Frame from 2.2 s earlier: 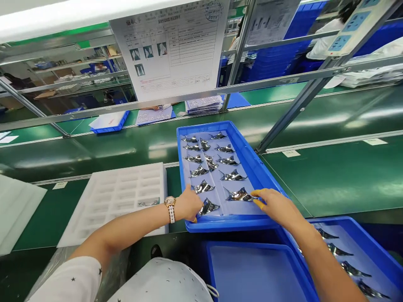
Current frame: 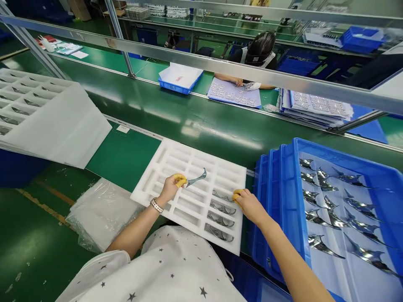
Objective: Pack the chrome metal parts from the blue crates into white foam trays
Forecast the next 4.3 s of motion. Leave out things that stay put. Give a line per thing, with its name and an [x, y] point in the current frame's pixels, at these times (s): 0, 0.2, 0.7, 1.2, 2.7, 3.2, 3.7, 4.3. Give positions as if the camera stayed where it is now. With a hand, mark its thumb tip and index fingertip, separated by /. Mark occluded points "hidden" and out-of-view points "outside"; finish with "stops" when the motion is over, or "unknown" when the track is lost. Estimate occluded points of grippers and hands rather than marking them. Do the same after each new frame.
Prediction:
chrome metal part: [196, 179] [201, 181] [214, 185] [226, 193] [216, 187] [222, 187] stops
chrome metal part: [322, 246] [322, 246] [322, 246] [322, 246] [322, 246] [322, 246] [335, 249] [303, 234]
chrome metal part: [370, 256] [370, 256] [370, 256] [370, 256] [370, 256] [370, 256] [370, 256] [354, 242]
left hand: [187, 180]/[186, 179] [190, 182]/[189, 182] [202, 185]/[201, 185] [213, 189]/[213, 189] [190, 171]/[192, 170] [191, 168]/[194, 162] [343, 261]/[335, 260] [305, 243]/[308, 232]
right hand: [238, 199]/[232, 201] [238, 198]/[232, 200] [237, 201]/[233, 204] [251, 194]/[244, 187] [228, 190]/[223, 193] [256, 205]/[248, 199] outside/[393, 268] [390, 264]/[378, 258]

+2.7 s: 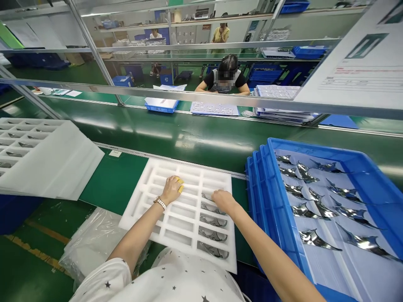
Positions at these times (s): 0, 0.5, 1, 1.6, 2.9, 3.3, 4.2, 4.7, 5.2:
chrome metal part: [316, 240] [316, 240] [332, 245] [306, 236] [239, 165] [186, 171] [196, 187] [209, 187] [214, 178]
chrome metal part: [364, 243] [364, 243] [364, 243] [352, 234] [400, 254] [214, 183] [214, 188] stops
left hand: [182, 185]/[184, 184] [181, 182]/[184, 175] [335, 255]/[328, 256] [302, 243]/[302, 231] [250, 179]/[242, 179] [189, 179]/[188, 180] [188, 195]/[191, 196] [199, 180]/[202, 184] [186, 196]/[187, 185]
right hand: [220, 199]/[216, 202] [246, 210]/[238, 205] outside/[393, 256] [390, 252]/[379, 248] [354, 274]/[355, 257] [228, 189]/[225, 192] [225, 185]/[224, 189] [217, 181]/[218, 187] [225, 178]/[224, 181]

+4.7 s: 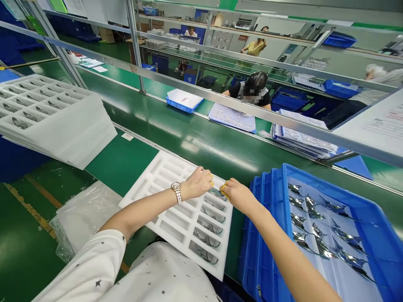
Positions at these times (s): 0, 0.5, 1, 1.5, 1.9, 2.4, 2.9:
left hand: [208, 183]/[209, 187] [187, 194]/[191, 184] [188, 194]/[189, 186] [189, 194]/[190, 186] [189, 194]/[189, 186] [189, 194]/[189, 187] [200, 186]/[204, 182]
right hand: [225, 188]/[224, 194] [230, 189]/[228, 191] [231, 190]/[228, 195] [232, 188]/[227, 193] [229, 189]/[228, 194] [227, 189]/[224, 194] [337, 234]/[323, 226]

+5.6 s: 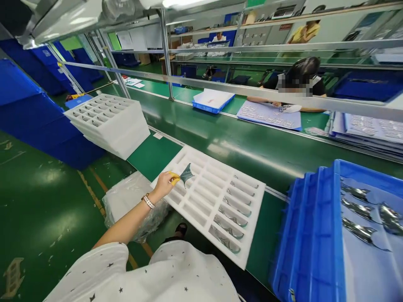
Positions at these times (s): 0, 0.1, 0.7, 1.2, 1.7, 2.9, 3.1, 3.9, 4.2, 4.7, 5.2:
chrome metal part: [186, 174] [182, 176] [188, 182] [193, 184] [197, 181] [193, 181] [193, 180] [193, 181] [195, 183] [201, 202] [197, 200]
chrome metal part: hidden [283, 209] [194, 215] stops
left hand: [179, 179]/[180, 179] [174, 180]/[176, 181] [180, 184]/[181, 185] [184, 184]/[185, 185] [188, 182]/[190, 183] [186, 183]/[186, 184] [186, 183]/[187, 184] [186, 184]/[187, 184] [187, 183]/[188, 185] [194, 191]/[192, 198] [186, 187]/[192, 183]

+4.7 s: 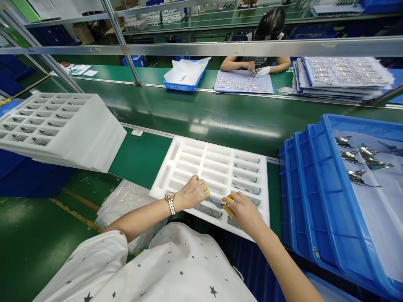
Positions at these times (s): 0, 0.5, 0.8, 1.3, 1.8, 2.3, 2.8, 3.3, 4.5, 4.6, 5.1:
chrome metal part: [215, 201] [208, 198] [204, 198] [207, 199] [207, 200] [205, 199] [209, 201] stops
chrome metal part: [358, 177] [358, 177] [358, 177] [358, 177] [358, 177] [358, 177] [358, 177] [358, 177] [283, 126] [226, 132] [189, 162]
chrome metal part: hidden hidden hidden hidden hidden outside outside outside [286, 188] [273, 187] [212, 189]
left hand: [202, 189]/[202, 198] [190, 186]/[196, 179] [192, 186]/[196, 182] [198, 192]/[196, 182] [197, 191]/[195, 182] [196, 190]/[196, 182] [232, 162]/[232, 162] [361, 168]/[354, 168] [275, 139]/[271, 139] [228, 142]/[226, 144] [186, 170]/[187, 172]
right hand: [226, 202]/[225, 205] [226, 203]/[224, 209] [223, 200]/[217, 204] [224, 203]/[219, 206] [224, 203]/[219, 205] [221, 205]/[216, 207] outside outside unknown

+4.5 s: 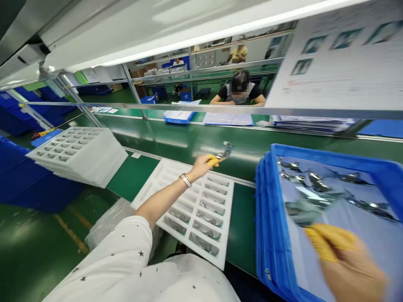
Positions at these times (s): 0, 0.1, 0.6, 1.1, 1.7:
chrome metal part: [224, 153] [188, 155] [168, 179] [171, 182] [174, 187]
chrome metal part: [229, 201] [218, 200] [184, 205] stops
left hand: [218, 161]/[219, 162] [189, 163]/[190, 165] [164, 185]/[165, 188] [165, 188]/[168, 190] [165, 192]/[167, 194]

